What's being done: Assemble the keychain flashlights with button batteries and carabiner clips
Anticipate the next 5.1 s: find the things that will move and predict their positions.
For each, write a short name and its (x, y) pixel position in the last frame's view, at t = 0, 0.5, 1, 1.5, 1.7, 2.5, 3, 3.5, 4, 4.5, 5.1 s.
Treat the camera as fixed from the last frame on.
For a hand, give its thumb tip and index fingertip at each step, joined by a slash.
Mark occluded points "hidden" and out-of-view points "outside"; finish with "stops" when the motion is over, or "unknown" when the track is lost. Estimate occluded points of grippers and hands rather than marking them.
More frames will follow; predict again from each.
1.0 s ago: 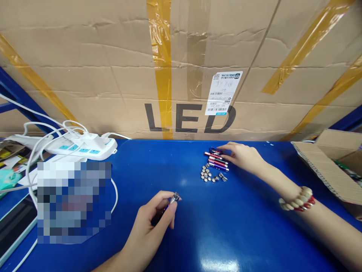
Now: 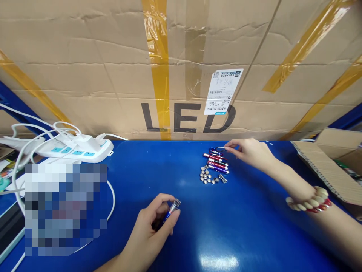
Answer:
blue flashlight: (171, 212) (169, 206) (168, 206) (162, 202) (155, 200) (158, 211) (161, 213) (161, 213) (159, 210) (159, 208) (162, 208)
blue carabiner clip: (213, 150) (213, 150) (214, 150) (209, 153) (184, 186) (176, 221) (174, 223) (173, 225) (174, 220) (174, 208) (176, 205)
left hand: (180, 208)/(179, 209) (175, 200)/(179, 205) (176, 201)/(181, 204) (168, 195)/(171, 216) (164, 192)/(165, 210) (169, 204)/(164, 213) (169, 208)/(163, 216) (170, 209)/(163, 217) (170, 202)/(164, 212) (169, 202)/(163, 211) (174, 204)/(167, 213)
right hand: (227, 147)/(226, 149) (229, 148)/(229, 149) (219, 152)/(214, 150) (213, 153)/(212, 154) (196, 186)/(191, 188) (176, 228)/(170, 215) (176, 225)/(174, 229) (175, 230)/(175, 229) (174, 224)/(175, 228) (178, 215)/(166, 204) (178, 208)/(175, 213)

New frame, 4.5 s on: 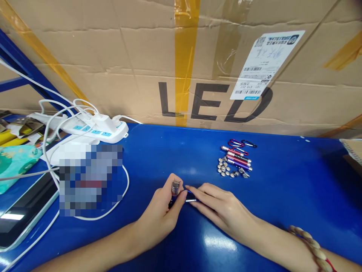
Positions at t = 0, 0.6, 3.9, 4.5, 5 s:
blue flashlight: (174, 193) (178, 194) (154, 172) (144, 157) (141, 160)
blue carabiner clip: (190, 196) (192, 194) (163, 164) (154, 153) (154, 152)
purple flashlight: (239, 165) (239, 165) (239, 165) (237, 162) (211, 188)
left hand: (184, 189)/(179, 197) (190, 192)/(183, 200) (141, 187)/(156, 175) (139, 168)/(147, 161) (193, 207)/(197, 180)
right hand: (195, 204)/(181, 190) (196, 197)/(190, 201) (275, 200)/(271, 195) (246, 166)/(245, 166) (219, 198)/(214, 193)

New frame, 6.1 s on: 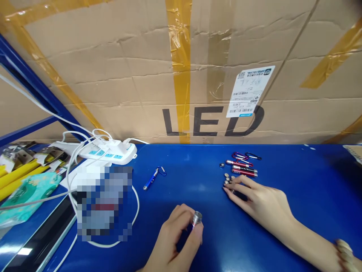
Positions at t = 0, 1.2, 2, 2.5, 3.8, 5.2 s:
purple flashlight: (192, 223) (202, 229) (192, 212) (201, 223) (195, 217) (198, 225)
silver button battery: (226, 184) (210, 222) (211, 217) (211, 221) hidden hidden
silver button battery: hidden hidden hidden hidden (227, 180) (210, 218)
left hand: (201, 220)/(200, 246) (206, 230)/(211, 227) (198, 214)/(201, 209) (204, 225)/(211, 224) (200, 216)/(204, 219) (204, 224)/(208, 224)
right hand: (230, 186)/(228, 188) (212, 219)/(208, 225) (212, 217)/(208, 217) (214, 224)/(209, 225) (218, 206)/(212, 186) (211, 217)/(207, 219)

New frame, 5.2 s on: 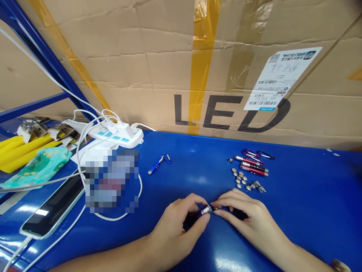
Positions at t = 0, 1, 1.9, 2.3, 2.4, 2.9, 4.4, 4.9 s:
purple flashlight: (201, 213) (204, 217) (202, 209) (203, 209) (203, 209) (203, 208) (204, 216) (207, 221)
silver button battery: (213, 209) (215, 217) hidden hidden hidden hidden hidden hidden
silver button battery: hidden (241, 186) (242, 184) (240, 183) (234, 185) (216, 196) (224, 208) (227, 217)
left hand: (208, 214)/(211, 214) (208, 217)/(215, 226) (207, 208)/(211, 210) (207, 209)/(211, 211) (207, 209)/(211, 211) (207, 210)/(210, 211) (210, 217)/(212, 214) (212, 224)/(215, 224)
right hand: (215, 208)/(211, 209) (218, 219)/(214, 221) (223, 212)/(225, 187) (225, 212)/(222, 187) (225, 212)/(219, 188) (223, 215)/(207, 202) (221, 212)/(216, 210) (224, 221)/(220, 219)

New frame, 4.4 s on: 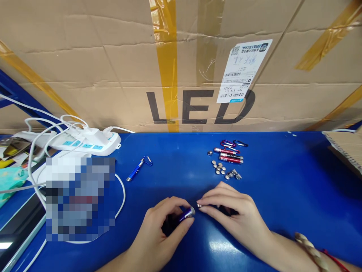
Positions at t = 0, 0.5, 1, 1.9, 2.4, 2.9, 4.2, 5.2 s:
purple flashlight: (185, 215) (188, 220) (189, 223) (180, 207) (181, 210) (170, 205) (177, 208) (170, 200)
silver button battery: (199, 206) (199, 216) (197, 221) hidden hidden hidden hidden hidden
silver flashlight end cap: (210, 153) (210, 153) (210, 153) (210, 153) (206, 153) (179, 184) (187, 201) (182, 196)
left hand: (190, 216)/(192, 212) (193, 222)/(196, 221) (193, 224)/(197, 223) (187, 206)/(188, 208) (186, 211)/(188, 212) (178, 203)/(183, 203) (181, 209)/(187, 211) (177, 199)/(187, 194)
right hand: (201, 209)/(195, 207) (202, 218)/(198, 217) (201, 229)/(196, 228) (218, 159)/(210, 156) (208, 154)/(205, 156) (178, 186)/(179, 187) (187, 206)/(189, 203) (179, 206)/(186, 198)

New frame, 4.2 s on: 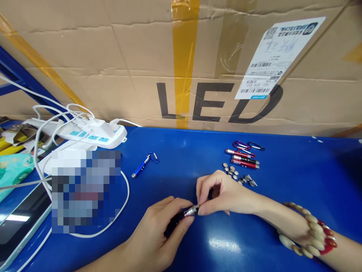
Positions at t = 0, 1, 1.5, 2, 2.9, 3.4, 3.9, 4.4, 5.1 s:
purple flashlight: (184, 214) (177, 204) (178, 209) (179, 213) (179, 206) (176, 199) (169, 196) (168, 203) (168, 203)
silver flashlight end cap: (196, 208) (190, 200) (190, 207) (192, 210) (190, 205) (191, 196) (194, 184) (186, 196) (187, 198)
left hand: (189, 216)/(196, 219) (185, 204)/(196, 199) (187, 207)/(186, 216) (185, 210)/(186, 219) (184, 205)/(195, 202) (184, 198)/(192, 197) (179, 193)/(183, 190) (182, 196)/(171, 203) (185, 196)/(186, 197)
right hand: (197, 214)/(199, 210) (188, 213)/(195, 203) (188, 211)/(191, 204) (189, 220)/(193, 210) (185, 211)/(195, 207) (184, 203)/(191, 207) (187, 187)/(179, 188) (185, 197)/(174, 195) (185, 203)/(183, 203)

